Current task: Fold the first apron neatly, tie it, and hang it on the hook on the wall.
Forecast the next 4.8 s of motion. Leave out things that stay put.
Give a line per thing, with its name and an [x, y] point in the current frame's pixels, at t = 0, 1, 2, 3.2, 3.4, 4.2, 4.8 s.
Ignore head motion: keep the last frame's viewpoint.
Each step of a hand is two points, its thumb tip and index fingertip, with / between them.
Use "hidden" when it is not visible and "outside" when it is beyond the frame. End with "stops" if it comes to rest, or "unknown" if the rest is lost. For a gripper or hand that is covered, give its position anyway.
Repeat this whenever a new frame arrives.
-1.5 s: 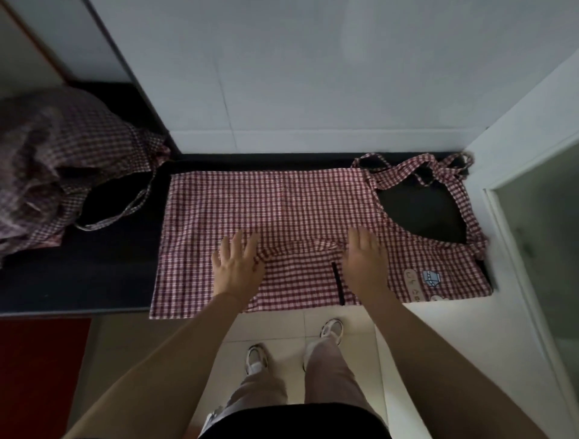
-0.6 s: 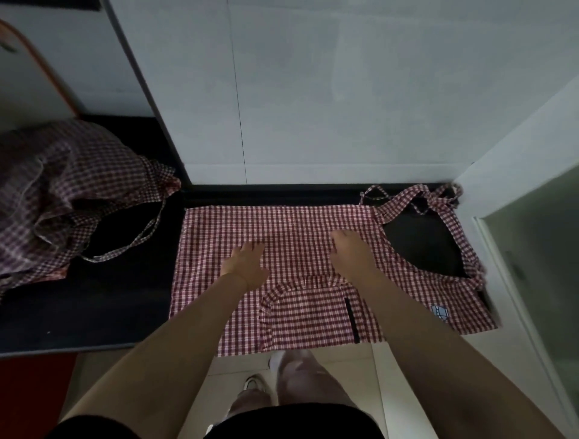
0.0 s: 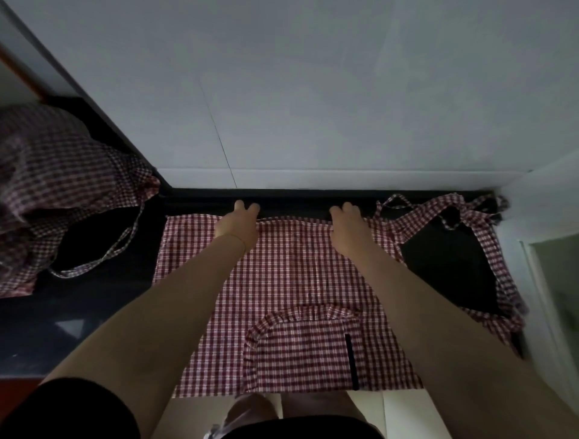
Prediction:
red checkered apron: [312, 294] [302, 266] [305, 272] [311, 271] [311, 273] [318, 275] [313, 273]
left hand: [245, 228]/[252, 206] [212, 235]/[213, 225] [224, 299]/[223, 296] [313, 307]/[313, 274] [320, 305]/[313, 272] [332, 299]/[314, 267] [356, 303]/[331, 264]
right hand: [335, 228]/[331, 213] [372, 229]/[373, 217] [354, 310]/[350, 318] [394, 295]/[402, 293] [403, 294]/[402, 284] [468, 358]/[471, 358] [491, 308]/[482, 306]

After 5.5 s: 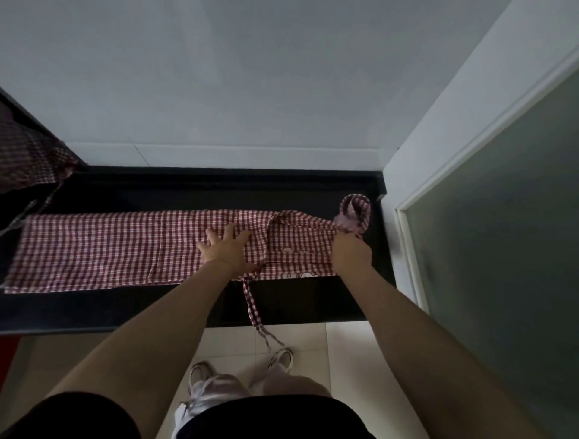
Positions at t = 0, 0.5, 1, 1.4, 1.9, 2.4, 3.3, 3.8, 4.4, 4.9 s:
red checkered apron: [199, 246] [205, 249] [205, 249] [194, 245] [176, 245] stops
left hand: [258, 266]/[248, 229] [254, 269]/[259, 226] [271, 272]/[263, 234] [268, 236]/[264, 231] [258, 249]/[245, 236] [240, 240]/[231, 227] [246, 262]/[247, 237] [224, 255]/[237, 242] [195, 243]/[200, 237] [182, 248]/[186, 234]
right hand: [337, 245]/[341, 241] [349, 248]/[349, 259] [326, 264]/[325, 274] [303, 246]/[305, 233] [284, 268]/[280, 255] [296, 275]/[299, 264] [275, 277]/[284, 261] [272, 267]/[278, 260] [278, 266]/[281, 259] [278, 267]/[280, 261]

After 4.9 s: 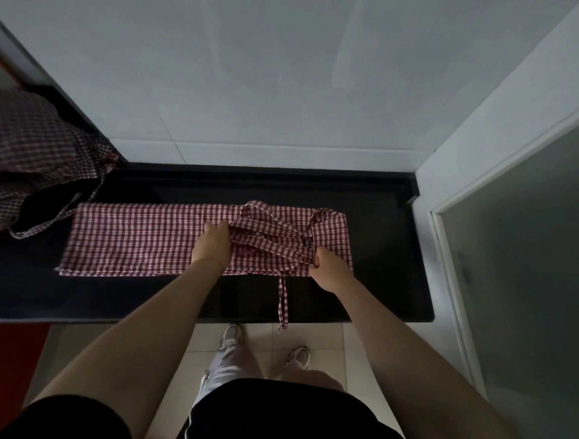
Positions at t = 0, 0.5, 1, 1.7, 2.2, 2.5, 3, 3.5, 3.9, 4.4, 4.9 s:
red checkered apron: [208, 239] [207, 239] [208, 239] [208, 238] [218, 239] [241, 239] [256, 241] [279, 239] [269, 239] [247, 238] [209, 238]
left hand: [219, 245]/[222, 231] [297, 243]/[299, 215] [277, 235]/[263, 227] [263, 239]/[255, 230] [259, 239]/[262, 218] [284, 242]/[285, 221] [294, 243]/[294, 221] [275, 233]/[274, 211] [162, 240]/[144, 214] [149, 222]/[156, 216] [94, 169]/[114, 182]
right hand: [310, 266]/[312, 260] [340, 247]/[345, 231] [317, 246]/[329, 224] [319, 246]/[331, 225] [329, 247]/[342, 226] [355, 235]/[363, 218] [322, 238]/[334, 219] [319, 226]/[330, 208] [197, 243]/[205, 217] [145, 220]/[167, 223] [124, 199]/[126, 193]

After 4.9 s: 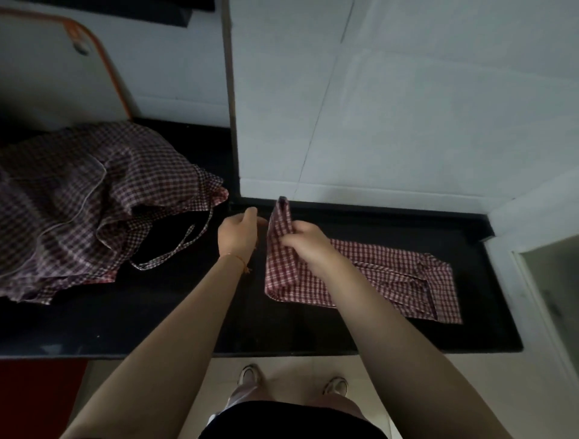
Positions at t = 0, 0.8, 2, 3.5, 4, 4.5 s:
red checkered apron: [357, 276] [400, 280] [399, 283] [416, 287] [404, 286] [401, 286]
left hand: [251, 210]/[264, 222] [396, 268]/[390, 245] [374, 264]/[368, 244] [366, 272]/[359, 262] [396, 285]/[385, 261] [417, 303]/[408, 263]
right hand: [280, 239]/[276, 232] [449, 275]/[445, 283] [447, 280]/[454, 275] [456, 275]/[464, 274] [428, 281]/[432, 261] [435, 282]/[460, 271]

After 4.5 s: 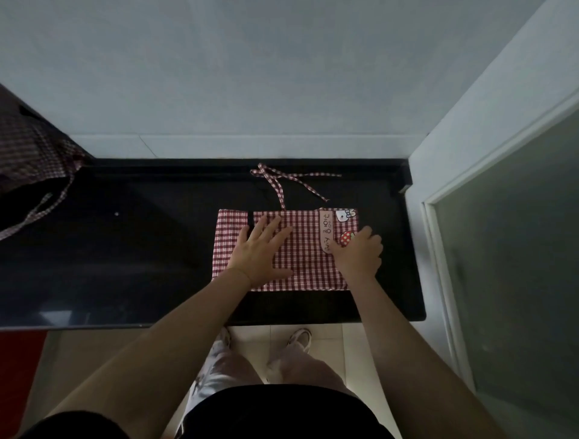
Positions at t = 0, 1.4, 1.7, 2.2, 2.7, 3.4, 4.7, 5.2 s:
red checkered apron: [286, 250] [257, 245] [249, 246] [250, 245] [252, 245] [260, 242] [244, 238] [245, 237]
left hand: [293, 269]/[289, 223] [222, 250]/[229, 234] [235, 238]/[219, 224] [252, 234]/[253, 231] [261, 257]/[258, 218] [275, 266]/[254, 212] [218, 257]/[205, 214] [222, 260]/[239, 223]
right hand: [331, 243]/[365, 230] [222, 247]/[247, 228] [237, 244]/[236, 240] [262, 245]/[265, 213] [262, 239]/[269, 215] [263, 240]/[285, 230] [228, 258]/[234, 245] [244, 261]/[260, 241]

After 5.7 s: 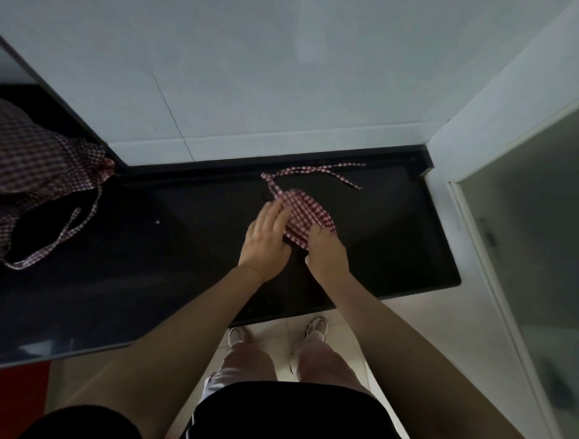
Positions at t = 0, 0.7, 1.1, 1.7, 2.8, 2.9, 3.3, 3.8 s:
red checkered apron: [301, 220] [314, 211] [304, 173] [261, 171] [256, 135] [249, 132] [231, 138] [213, 135]
left hand: [286, 239]/[285, 203] [306, 206]/[302, 219] [290, 159]/[289, 161] [262, 132]/[261, 137] [243, 97]/[246, 69] [235, 95]/[232, 70] [218, 113]/[233, 96] [196, 91]/[200, 72]
right hand: [308, 247]/[312, 231] [343, 192]/[335, 185] [347, 144]/[347, 142] [284, 149]/[310, 171] [316, 157]/[322, 166] [294, 150]/[304, 164] [289, 97]/[288, 155] [284, 137]/[265, 166]

